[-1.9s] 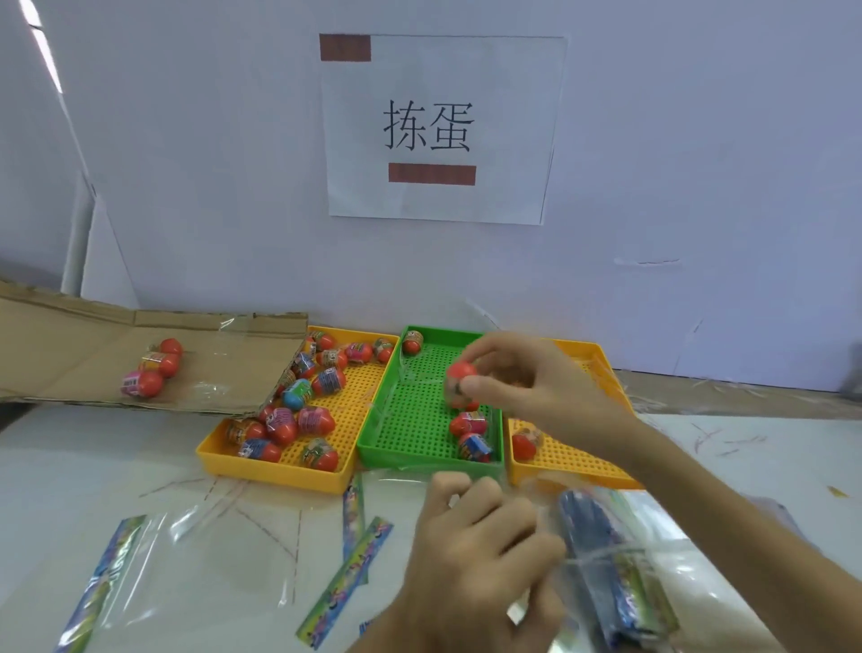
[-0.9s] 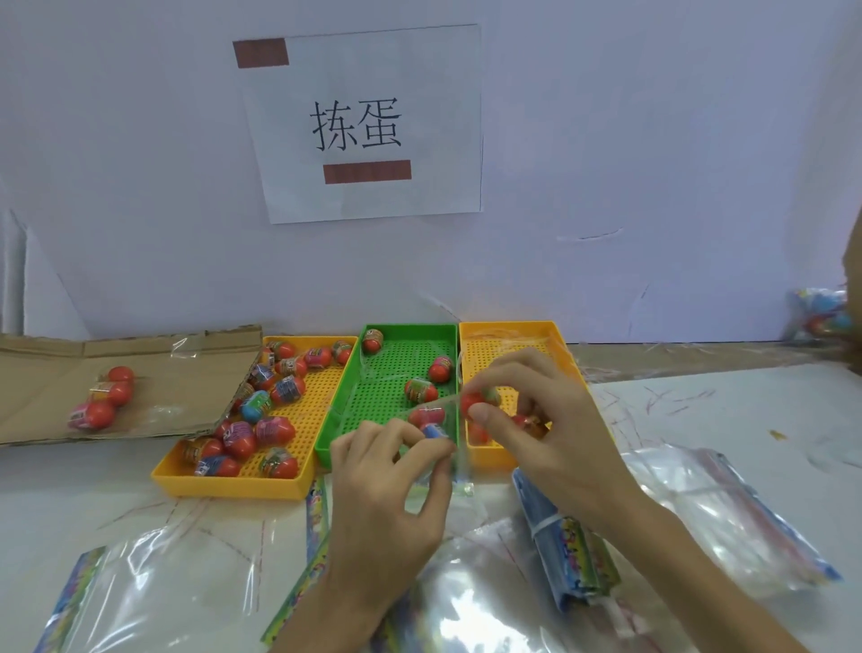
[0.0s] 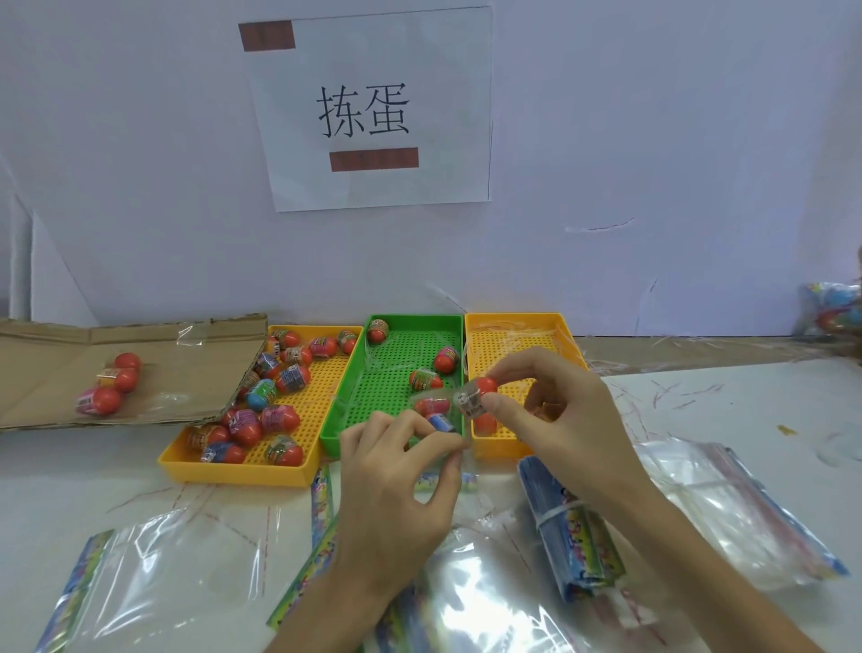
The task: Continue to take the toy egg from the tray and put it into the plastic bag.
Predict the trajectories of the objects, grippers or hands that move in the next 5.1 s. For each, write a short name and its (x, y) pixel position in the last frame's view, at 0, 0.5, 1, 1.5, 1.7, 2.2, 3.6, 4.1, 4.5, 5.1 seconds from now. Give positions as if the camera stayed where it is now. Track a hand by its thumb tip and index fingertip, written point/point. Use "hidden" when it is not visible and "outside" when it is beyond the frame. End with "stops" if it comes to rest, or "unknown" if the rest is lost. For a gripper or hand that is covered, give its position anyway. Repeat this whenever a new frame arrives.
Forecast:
clear plastic bag with colorful header: (438, 442) (451, 440) (452, 432) (420, 409) (416, 403) (436, 438) (453, 449) (455, 439) (450, 436) (443, 455)
red toy egg with green label: (475, 394) (466, 432) (434, 474) (446, 444) (442, 450) (438, 479) (460, 487) (458, 476) (453, 487) (446, 503)
red toy egg with orange label: (545, 411) (545, 411) (545, 411) hidden hidden hidden (535, 421) (542, 331) (455, 406) (446, 468)
left hand: (460, 448)/(466, 445) (462, 449)/(468, 443) (462, 447)/(470, 435) (397, 413)/(385, 375) (394, 413)/(378, 386) (439, 432)/(433, 394) (440, 443)/(455, 421) (439, 440)/(449, 424) (447, 450)/(452, 440) (433, 438)/(447, 434)
right hand: (481, 396)/(487, 383) (500, 382)/(481, 388) (490, 410)/(492, 350) (470, 408)/(468, 416) (471, 410)/(471, 418) (465, 433)/(429, 371) (531, 409)/(521, 396) (550, 345)/(562, 322) (466, 413)/(465, 392) (481, 420)/(448, 423)

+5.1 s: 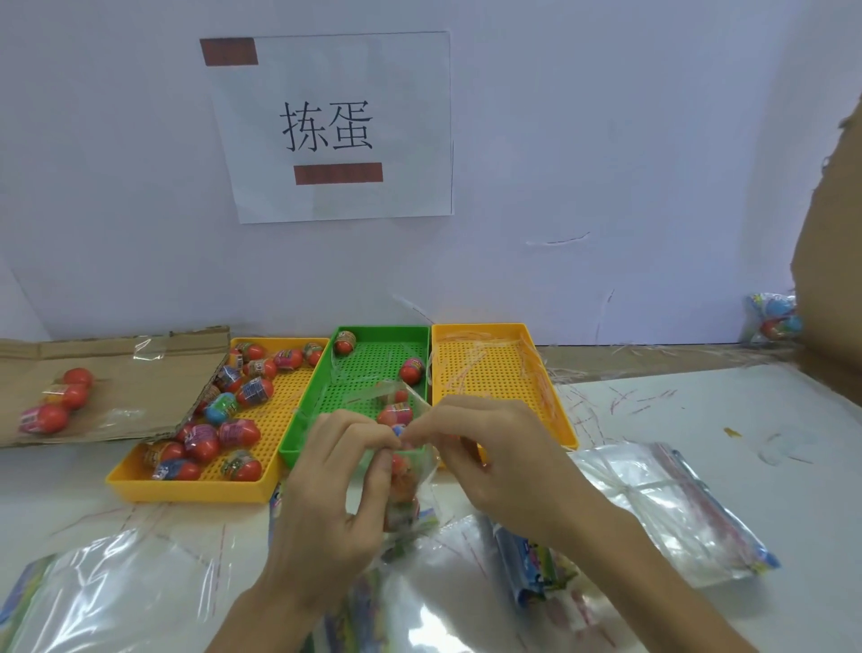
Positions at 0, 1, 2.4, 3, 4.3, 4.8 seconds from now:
clear plastic bag with colorful header: (397, 464) (373, 428) (366, 417) (373, 418) (415, 439) (395, 433)
red toy egg with green label: (399, 513) (389, 480) (392, 435) (401, 428) (445, 462) (419, 452)
red toy egg with orange label: (401, 478) (396, 428) (345, 436) (360, 436) (401, 464) (379, 455)
left hand: (387, 448)/(400, 443) (371, 424)/(287, 360) (382, 415)/(368, 400) (408, 435)/(387, 405) (365, 422)/(399, 398) (344, 408)/(380, 391)
right hand: (435, 429)/(403, 433) (384, 459)/(395, 413) (398, 447)/(409, 428) (416, 431)/(428, 426) (415, 417)/(443, 428) (424, 428)/(433, 432)

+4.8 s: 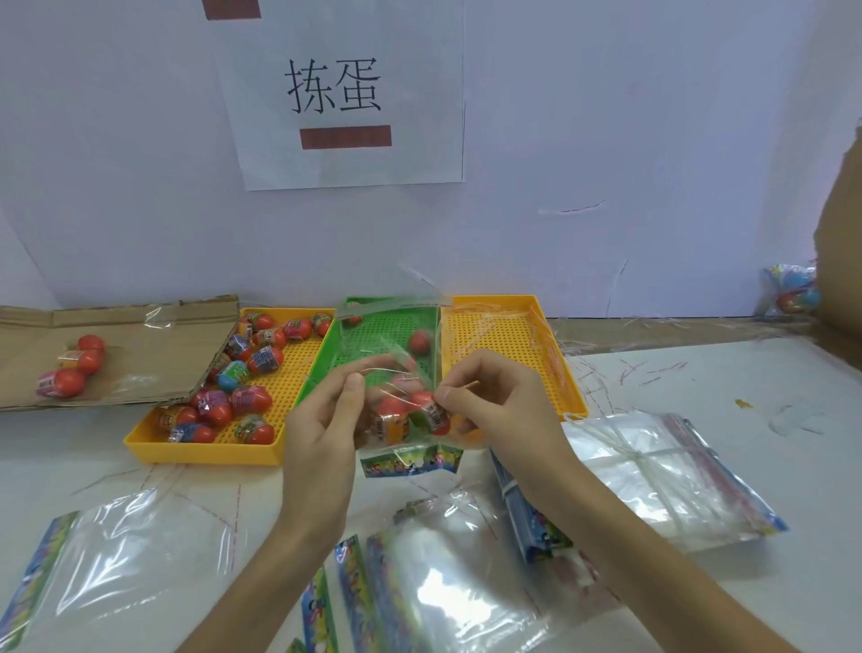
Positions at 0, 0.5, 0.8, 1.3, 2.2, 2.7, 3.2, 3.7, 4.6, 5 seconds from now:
clear plastic bag with colorful header: (407, 397) (406, 402) (410, 395) (400, 384) (400, 384) (422, 392) (346, 362) (326, 352) (358, 355) (336, 343)
red toy egg with green label: (431, 416) (435, 439) (439, 428) (414, 403) (427, 407) (400, 393) (373, 379) (359, 375) hidden hidden
red toy egg with orange label: (391, 419) (389, 430) (396, 433) (376, 413) (385, 414) (403, 421) (320, 384) (306, 389) (343, 394) (326, 386)
red toy egg with tan label: (459, 396) (459, 396) (459, 396) (459, 396) (516, 302) (449, 401) (342, 352) (329, 353) (371, 360) (356, 351)
red toy egg with blue label: hidden hidden hidden hidden hidden hidden (411, 404) (398, 394) (335, 333) (316, 326)
left hand: (356, 372)/(392, 355) (365, 375)/(399, 359) (410, 389)/(424, 387) (375, 384)/(391, 378) (431, 419)/(418, 378) (447, 435)/(431, 386) (358, 372)/(343, 347) (347, 368)/(325, 343) (391, 388)/(371, 355) (372, 374)/(346, 345)
right hand: (435, 393)/(445, 396) (427, 405)/(445, 403) (436, 396)/(444, 387) (482, 353)/(478, 344) (525, 305)/(528, 286) (488, 330)/(471, 323) (474, 367)/(461, 360) (389, 391)/(397, 385) (322, 306)/(337, 310) (359, 346)/(347, 236)

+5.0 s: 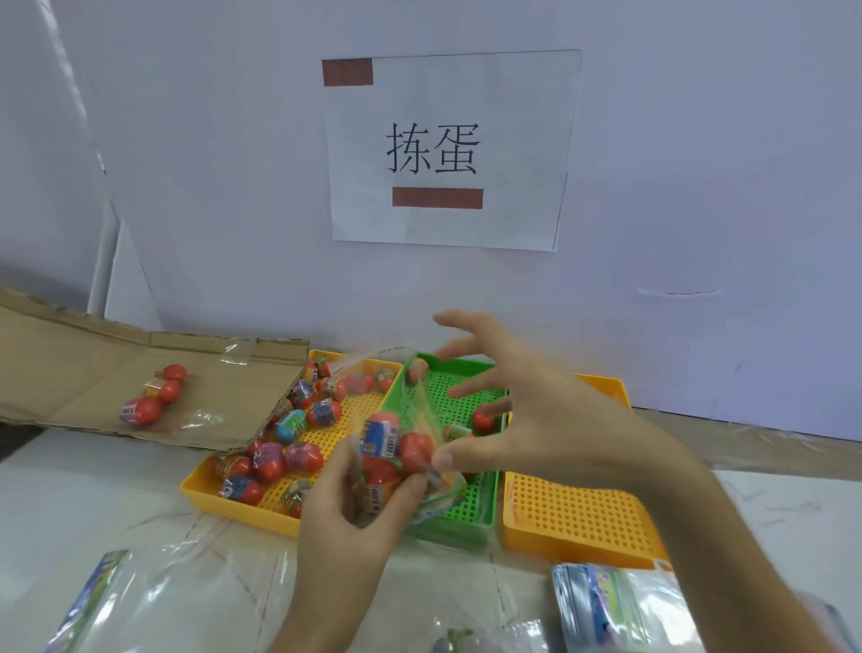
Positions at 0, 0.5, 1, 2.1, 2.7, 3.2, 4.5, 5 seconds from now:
clear plastic bag with colorful header: (397, 438) (402, 422) (411, 417) (574, 307) (575, 336) (596, 342) (607, 384) (591, 376)
red toy egg with green label: hidden hidden hidden (591, 362) (601, 384) (629, 391) (595, 430) (566, 422)
red toy egg with orange label: (380, 487) (395, 467) (411, 445) (541, 350) (546, 376) (568, 386) hidden hidden
red toy egg with tan label: (418, 451) (409, 427) (446, 430) (606, 307) (610, 329) (636, 331) (632, 382) (606, 376)
red toy egg with blue label: (380, 439) (364, 432) (381, 413) (580, 274) (578, 306) (621, 302) hidden hidden
thin adhesive backing strip: hidden hidden hidden (612, 201) (588, 229) (612, 229) hidden hidden
left hand: (432, 483)/(408, 439) (410, 455)/(411, 423) (408, 437)/(417, 392) (529, 225)/(544, 230) (537, 245)/(535, 240) (553, 248)/(566, 238) (599, 284)/(628, 273) (588, 280)/(624, 272)
right hand: (423, 456)/(426, 322) (399, 442)/(413, 395) (425, 462)/(432, 412) (623, 238)/(625, 257) (639, 252)/(626, 236) (640, 243)/(666, 220) (607, 253)/(596, 253) (588, 269)/(588, 256)

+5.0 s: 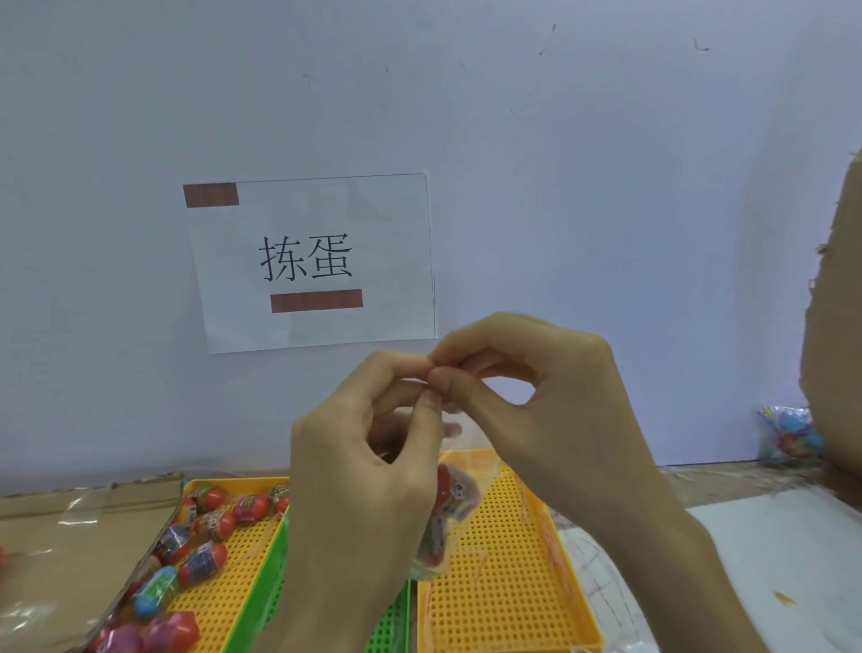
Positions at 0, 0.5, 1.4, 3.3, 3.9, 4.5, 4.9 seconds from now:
clear plastic bag with colorful header: (451, 485) (448, 498) (441, 447) (295, 402) (403, 480) (397, 474) (412, 485)
red toy egg with green label: (434, 541) (439, 555) (472, 489) (335, 377) (442, 498) (439, 490) (460, 498)
red toy egg with orange label: hidden hidden (420, 505) (324, 440) (402, 531) (403, 522) (419, 540)
red toy egg with tan label: (455, 490) (458, 496) (475, 440) (264, 369) (417, 453) (413, 447) (426, 464)
red toy egg with blue label: hidden hidden (426, 455) (256, 441) (368, 505) (369, 500) (377, 510)
thin adhesive backing strip: hidden hidden (459, 337) hidden hidden (389, 350) (381, 359)
left hand: (436, 387)/(459, 382) (452, 370)/(459, 371) (422, 351)/(388, 324) (161, 314)/(184, 335) (397, 357)/(385, 392) (392, 362)/(385, 370) (390, 362)/(394, 372)
right hand: (436, 376)/(431, 367) (440, 365)/(433, 366) (496, 330)/(485, 350) (377, 466)/(392, 496) (414, 374)/(412, 367) (422, 374)/(426, 387) (421, 370)/(415, 384)

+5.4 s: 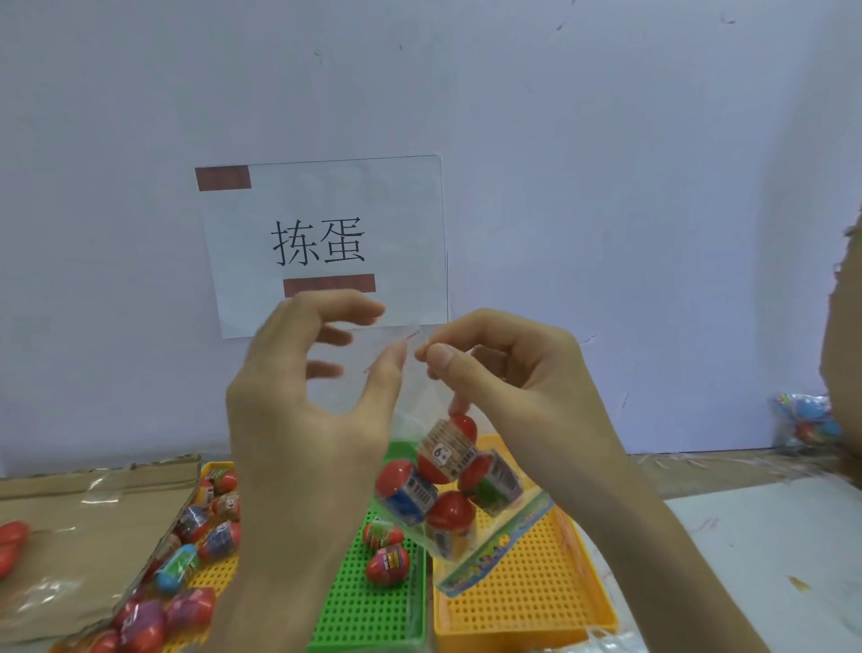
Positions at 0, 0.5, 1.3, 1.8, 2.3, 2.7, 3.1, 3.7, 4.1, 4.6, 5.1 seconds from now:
clear plastic bag with colorful header: (447, 471) (445, 484) (448, 500) (445, 487) (465, 456) (459, 481) (461, 473) (509, 414) (556, 383) (535, 408) (529, 415)
red toy egg with green label: (490, 481) (489, 494) (494, 509) (489, 498) (517, 474) (507, 489) (509, 487) (554, 435) (594, 417) (576, 433) (573, 436)
red toy egg with orange label: (451, 524) (453, 535) (468, 547) (452, 535) (477, 506) (472, 527) (470, 523) (510, 459) (545, 428) (526, 451) (525, 461)
red toy egg with tan label: (447, 448) (442, 463) (448, 479) (440, 462) (471, 439) (459, 460) (460, 456) (526, 393) (567, 372) (542, 388) (536, 397)
red toy egg with blue label: (405, 490) (403, 502) (417, 519) (403, 501) (434, 471) (423, 496) (424, 489) (476, 418) (519, 385) (494, 409) (490, 420)
thin adhesive backing strip: (393, 349) hidden hidden hidden (391, 374) (387, 367) (383, 360) (341, 359) (321, 359) hidden hidden
left hand: (409, 336)/(389, 315) (409, 365)/(412, 346) (395, 397)/(391, 396) (399, 362)/(400, 368) (336, 340)/(338, 347) (417, 368)/(405, 355) (372, 343)/(372, 356) (264, 340)/(261, 330) (301, 369)/(267, 326) (400, 438)/(413, 388) (406, 465)/(433, 426)
right hand: (429, 349)/(423, 363) (415, 369)/(406, 375) (413, 396)/(391, 399) (418, 375)/(396, 376) (454, 354)/(434, 350) (434, 375)/(409, 374) (438, 368)/(417, 367) (535, 310)/(519, 303) (583, 290)/(568, 275) (554, 301)/(538, 291) (540, 307)/(524, 298)

